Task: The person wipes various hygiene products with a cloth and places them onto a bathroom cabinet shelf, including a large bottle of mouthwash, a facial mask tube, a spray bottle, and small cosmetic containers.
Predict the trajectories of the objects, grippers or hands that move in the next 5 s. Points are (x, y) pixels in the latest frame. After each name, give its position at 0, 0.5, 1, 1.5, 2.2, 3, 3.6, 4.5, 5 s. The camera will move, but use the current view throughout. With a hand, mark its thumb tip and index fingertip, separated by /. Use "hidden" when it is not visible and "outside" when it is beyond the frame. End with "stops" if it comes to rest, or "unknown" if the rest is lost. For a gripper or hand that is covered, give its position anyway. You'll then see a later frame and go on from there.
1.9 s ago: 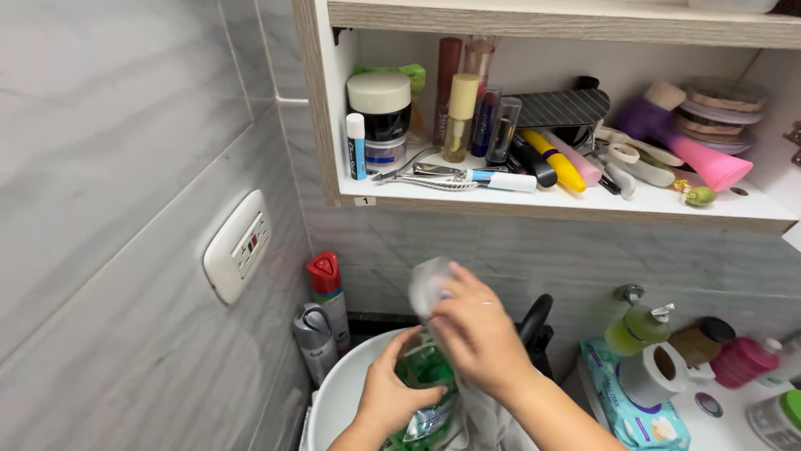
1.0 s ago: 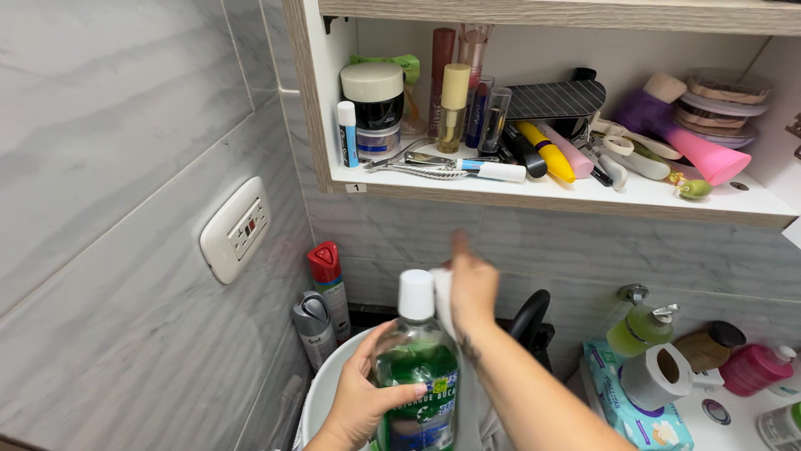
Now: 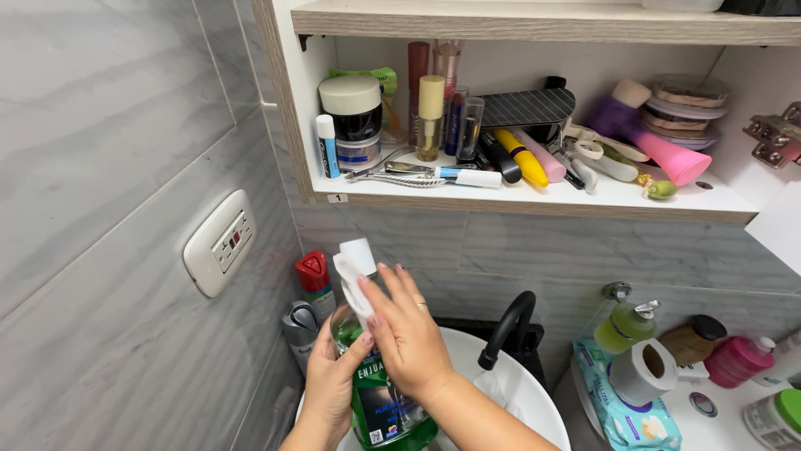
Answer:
large green mouthwash bottle: (373, 363) (359, 336) (378, 326) (384, 295) (413, 189) outside outside outside outside
light grey cloth: (357, 288) (444, 410) (441, 411) (418, 415) (457, 349) (489, 153) (470, 147) (457, 150) (462, 169)
left hand: (369, 334)/(360, 305) (339, 315)/(332, 285) (366, 320)/(343, 276) (390, 316)/(351, 257) (439, 225)/(382, 136) outside outside outside outside
right hand: (372, 316)/(363, 279) (403, 305)/(382, 342) (425, 338)/(404, 339) (413, 326)/(387, 324) (452, 256)/(430, 261) outside outside outside outside

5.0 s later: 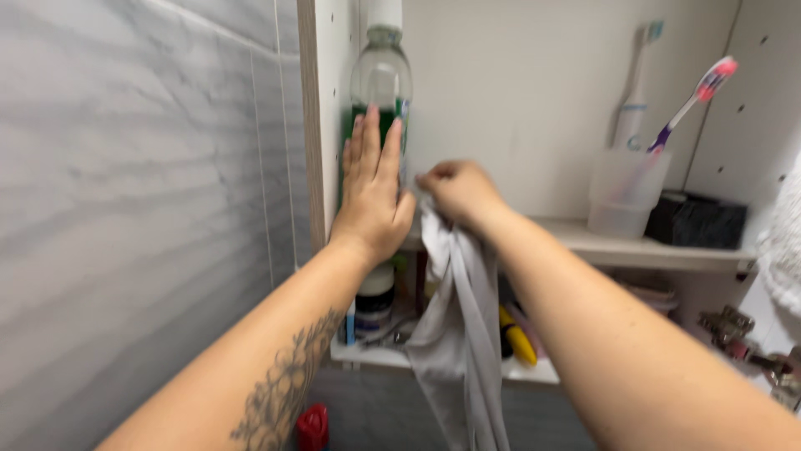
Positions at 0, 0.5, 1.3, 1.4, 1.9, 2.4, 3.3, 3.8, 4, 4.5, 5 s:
large green mouthwash bottle: (379, 113) (359, 203) stops
light grey cloth: (457, 332) (463, 420) outside outside outside outside outside outside outside outside outside
left hand: (402, 189)/(392, 119) (447, 286)/(427, 235) outside outside outside outside outside outside outside outside outside
right hand: (420, 178)/(423, 186) (449, 183)/(441, 212) outside outside outside outside outside/(443, 436) outside outside outside/(400, 445) outside

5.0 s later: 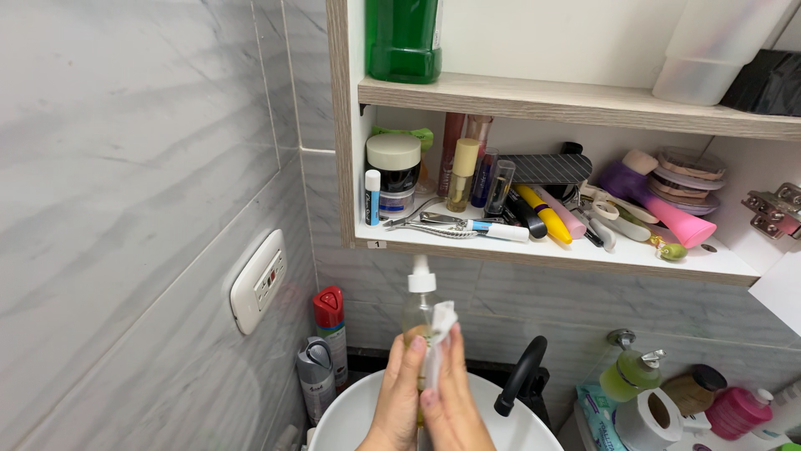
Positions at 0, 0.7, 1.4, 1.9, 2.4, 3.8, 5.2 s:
light grey cloth: (438, 338) (438, 325) hidden hidden (418, 317) hidden (443, 337)
spray bottle of yellow oil: (421, 332) (465, 364) (434, 339) (441, 302) (471, 169) outside (468, 53)
left hand: (410, 338)/(428, 335) (430, 370)/(454, 354) (432, 367)/(442, 330) (402, 302)/(436, 301) (359, 208)/(426, 221) outside (478, 174)/(447, 131)
right hand: (427, 393)/(441, 341) (473, 357)/(445, 354) (456, 340)/(436, 342) (430, 327)/(431, 280) (451, 218)/(463, 158) (459, 31)/outside (453, 289)/(440, 275)

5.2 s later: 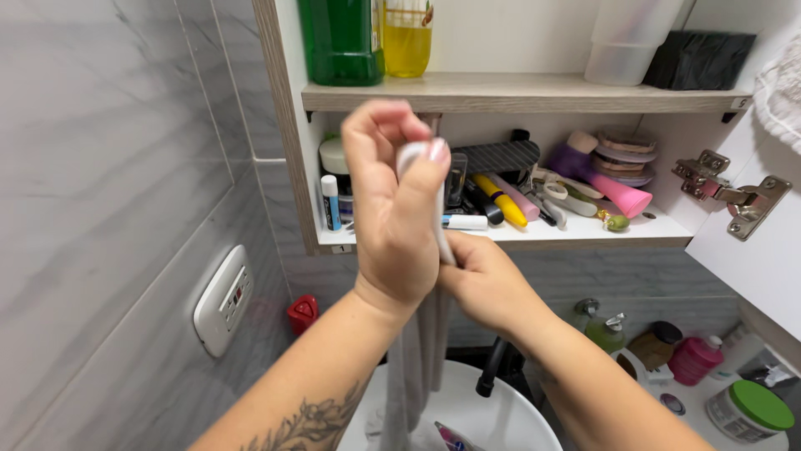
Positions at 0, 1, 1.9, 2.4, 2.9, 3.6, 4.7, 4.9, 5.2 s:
light grey cloth: (419, 313) (407, 407) (416, 398) (421, 395) (428, 381) (417, 345) hidden hidden hidden
green and black facial mask tube: hidden (367, 438) (430, 340) (425, 343) (401, 376) (394, 341) (403, 316) (394, 336) (442, 215)
left hand: (431, 152)/(397, 114) (387, 450)/(373, 435) (394, 388)/(377, 372) (396, 406)/(393, 397) (365, 432)/(367, 426) (373, 395)/(379, 388) (402, 358)/(410, 353) (420, 355)/(424, 347) (435, 301)/(422, 270)
right hand: (426, 268)/(412, 256) (436, 377)/(409, 376) (407, 370)/(409, 355) (407, 361)/(416, 333) (441, 302)/(442, 290) (389, 348)/(375, 350) (411, 348)/(404, 320) (408, 388)/(394, 350) (441, 259)/(432, 216)

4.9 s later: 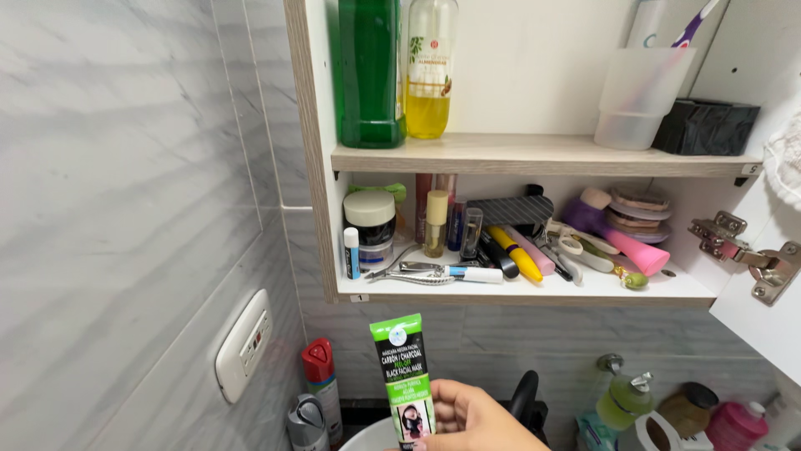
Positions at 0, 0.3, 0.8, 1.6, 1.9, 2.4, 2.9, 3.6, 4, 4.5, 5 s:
green and black facial mask tube: (405, 386) (453, 270) (443, 38) (425, 63) (426, 62) (424, 66) (422, 63) (427, 60) (425, 60) (426, 93) (426, 93)
left hand: (432, 408)/(436, 399) (447, 355)/(434, 322) (434, 126)/(404, 73) (421, 137)/(402, 104) (420, 136)/(403, 107) (419, 134)/(403, 109) (422, 135)/(413, 101) (420, 129)/(411, 108) (421, 131)/(423, 116) (421, 126)/(421, 110) (461, 250)/(460, 234)
right hand: (418, 444)/(405, 402) (453, 314)/(445, 270) (429, 59)/(431, 25) (420, 87)/(419, 73) (426, 87)/(433, 76) (440, 79)/(445, 59) (419, 94)/(429, 85) (424, 108)/(437, 79) (440, 81)/(445, 54) (451, 68)/(474, 40) (475, 255)/(471, 224)

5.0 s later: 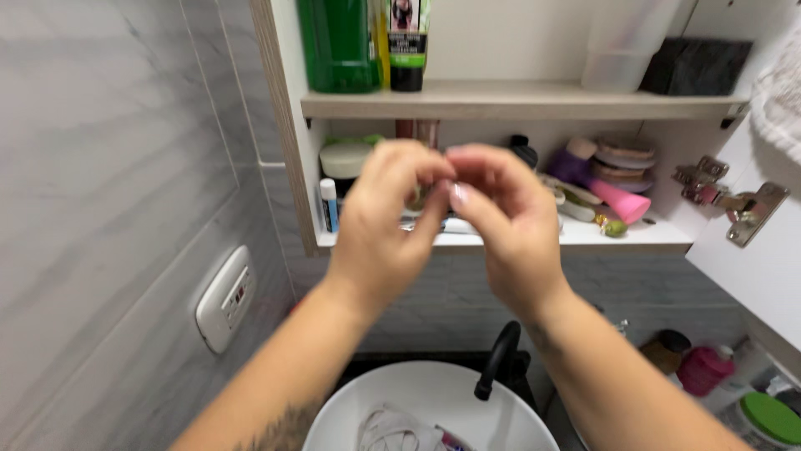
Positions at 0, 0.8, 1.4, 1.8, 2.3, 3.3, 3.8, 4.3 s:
light grey cloth: (398, 432) (393, 423) (382, 427) (386, 405) (415, 351) (406, 359) (432, 357) (420, 364)
slim perfume vial with silver cap: hidden outside outside outside (379, 436) (403, 373) (419, 350) (408, 335)
left hand: (442, 188)/(441, 170) outside outside outside outside (391, 374)/(416, 403) (398, 360)/(419, 408) (415, 341)/(412, 326)
right hand: (458, 195)/(454, 163) outside/(417, 443) (412, 444)/(408, 432) (414, 383)/(408, 381) (469, 306)/(462, 298) (413, 349)/(425, 324) (413, 355)/(409, 349) (399, 370)/(414, 336)

